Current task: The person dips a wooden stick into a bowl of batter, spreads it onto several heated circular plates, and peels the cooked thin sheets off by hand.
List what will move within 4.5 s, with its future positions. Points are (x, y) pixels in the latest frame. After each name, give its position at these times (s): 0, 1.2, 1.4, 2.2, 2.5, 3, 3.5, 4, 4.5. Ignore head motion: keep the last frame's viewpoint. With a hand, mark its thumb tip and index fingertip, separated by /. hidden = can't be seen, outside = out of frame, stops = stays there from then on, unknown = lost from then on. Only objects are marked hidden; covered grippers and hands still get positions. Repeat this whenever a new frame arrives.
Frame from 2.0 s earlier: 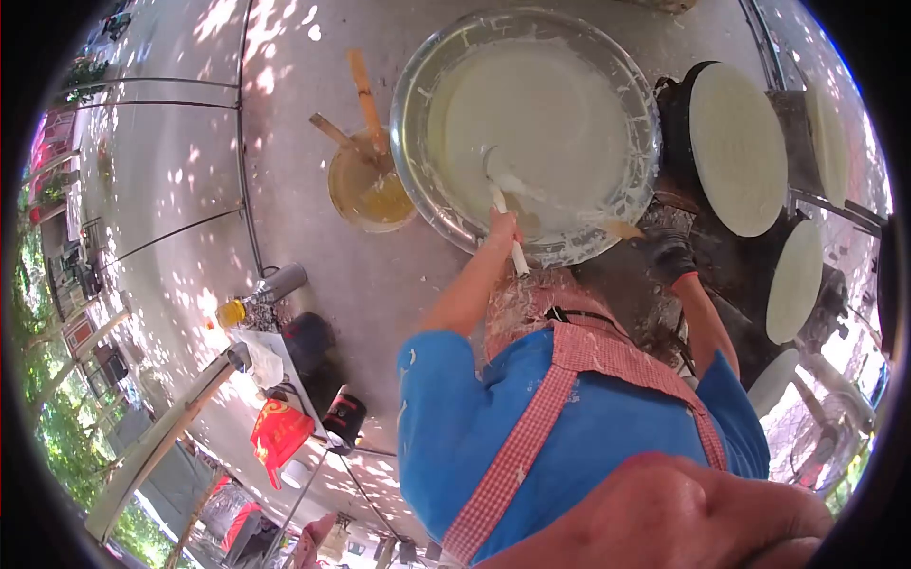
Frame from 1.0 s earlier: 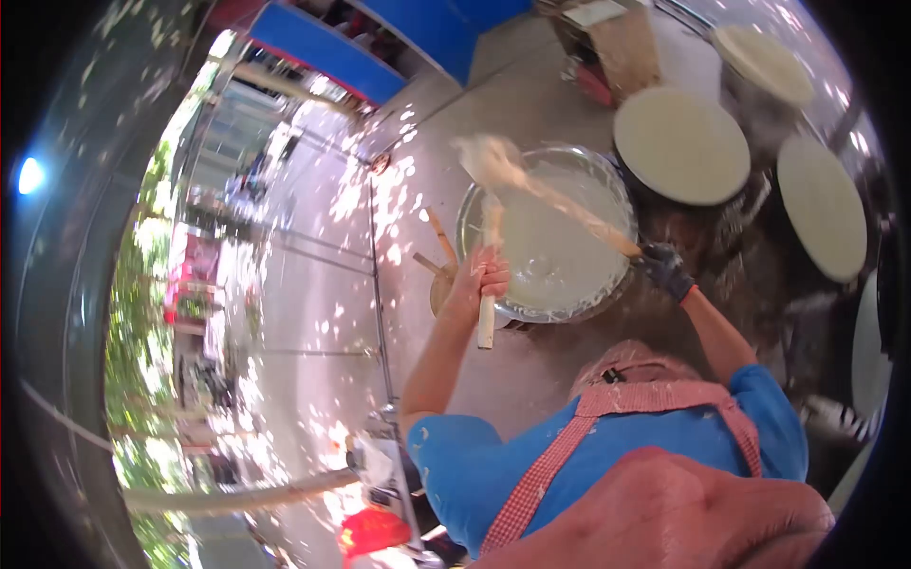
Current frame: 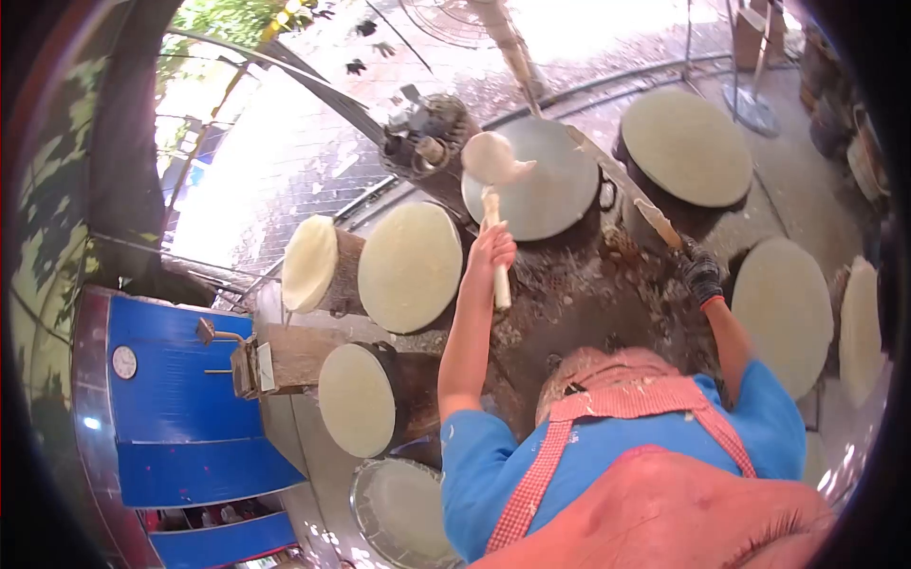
metal ladle with pale handle: (492, 211) (465, 251) (464, 255) (470, 249) (466, 260) (444, 273) (470, 311) (472, 333) (465, 361)
long flat wooden spreader stick: (626, 188) (556, 171) (559, 172) (568, 131) (532, 176) (533, 143) (499, 152) (509, 174) (586, 207)
left hand: (501, 225)/(495, 232) (471, 276)/(460, 250) (470, 278)/(459, 253) (483, 275)/(465, 254) (482, 279)/(464, 263) (457, 297)/(462, 296) (480, 331)/(484, 342) (483, 354)/(485, 365) (464, 382)/(460, 391)
right hand: (673, 252)/(676, 237) (569, 200)/(574, 200) (580, 195)/(577, 192) (590, 168)/(588, 169) (586, 186)/(583, 181) (573, 151)/(569, 155) (561, 151)/(558, 153) (572, 150)/(563, 151) (645, 276)/(641, 270)

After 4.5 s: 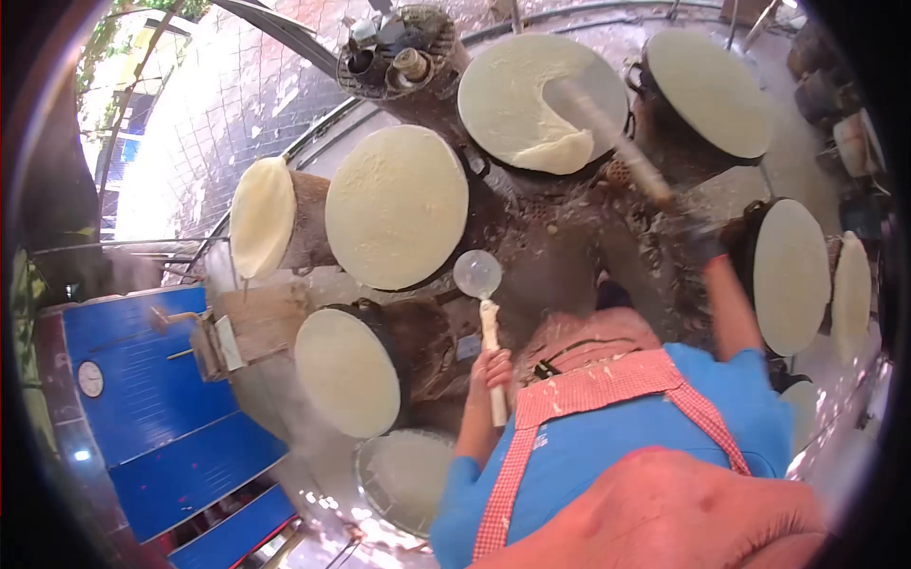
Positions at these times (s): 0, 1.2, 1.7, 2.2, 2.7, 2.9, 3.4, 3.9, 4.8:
metal ladle with pale handle: (490, 324) (506, 340) (534, 301) (525, 289) (511, 275) (502, 254) (487, 183) (523, 186) (670, 362)
long flat wooden spreader stick: (615, 139) (628, 131) (589, 138) (604, 88) (578, 120) (624, 68) (597, 119) (579, 141) (770, 396)
left hand: (492, 350)/(489, 362) (506, 365)/(505, 382) (529, 329)/(528, 343) (537, 323)/(537, 338) (517, 315)/(509, 295) (515, 295)/(504, 276) (505, 192)/(495, 191) (546, 202)/(540, 199) (661, 365)/(653, 373)
right hand: (680, 223)/(675, 215) (638, 177)/(637, 175) (626, 175)/(626, 169) (639, 121)/(628, 118) (630, 170)/(622, 169) (648, 126)/(645, 131) (654, 162)/(650, 148) (641, 225)/(638, 212) (726, 438)/(726, 438)

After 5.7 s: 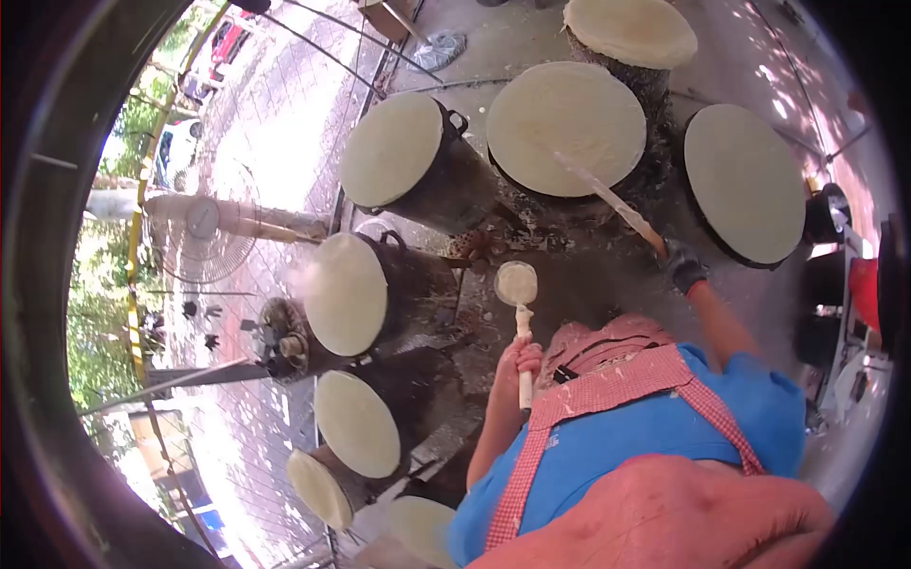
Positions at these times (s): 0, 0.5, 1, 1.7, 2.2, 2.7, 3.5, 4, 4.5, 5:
metal ladle with pale handle: (524, 324) (491, 311) (503, 286) (503, 289) (485, 326) (493, 322) (539, 243) (509, 324) (490, 462) (488, 465)
long flat wooden spreader stick: (609, 196) (516, 73) (483, 65) (481, 43) (462, 45) (529, 37) (590, 38) (530, 123) (391, 357) (375, 352)
thin round cooked crepe: (565, 128) (565, 128) (564, 142) (560, 117) (558, 106) (603, 70) (632, 12) (599, 37) stops
left hand: (525, 335)/(524, 343) (495, 325)/(493, 338) (510, 300)/(516, 311) (510, 306)/(512, 310) (488, 343)/(487, 355) (500, 336)/(500, 347) (545, 264)/(547, 278) (524, 324)/(523, 329) (506, 459)/(501, 458) (501, 464)/(503, 465)
right hand: (659, 253)/(665, 244) (573, 88)/(579, 89) (542, 63)/(542, 62) (560, 39)/(561, 33) (575, 28)/(583, 28) outside (636, 41)/(635, 40) (563, 132)/(552, 124) (434, 328)/(429, 317) (412, 324)/(408, 312)

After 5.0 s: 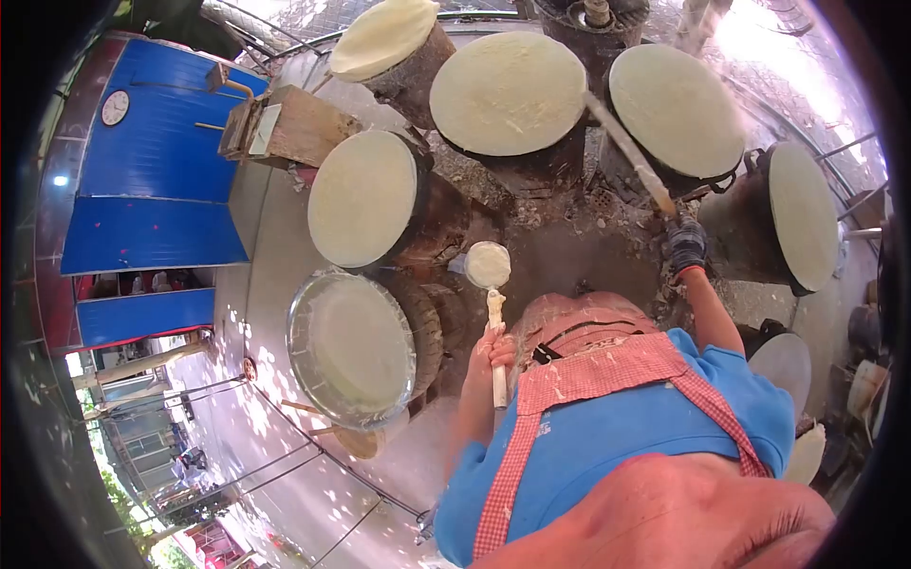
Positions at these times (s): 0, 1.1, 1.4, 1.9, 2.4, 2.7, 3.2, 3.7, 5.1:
metal ladle with pale handle: (495, 309) (486, 299) (461, 286) (455, 259) (460, 226) (448, 237) (434, 251) (418, 265) (302, 394)
long flat wooden spreader stick: (631, 154) (481, 179) (425, 75) outside outside outside outside (390, 18) (338, 356)
thin round cooked crepe: (508, 92) (501, 91) (496, 88) outside outside outside (379, 33) stops
left hand: (499, 326)/(498, 329) (493, 316)/(492, 304) (468, 304)/(467, 293) (462, 274)/(464, 265) (473, 244)/(471, 242) (458, 248)/(458, 246) (449, 263)/(449, 270) (427, 278)/(428, 266) (308, 397)/(314, 400)
right hand: (666, 220)/(676, 212) (543, 126)/(538, 122) (512, 58)/(512, 51) outside outside outside (417, 9)/(423, 14) (419, 31)/(420, 24) (362, 349)/(362, 336)

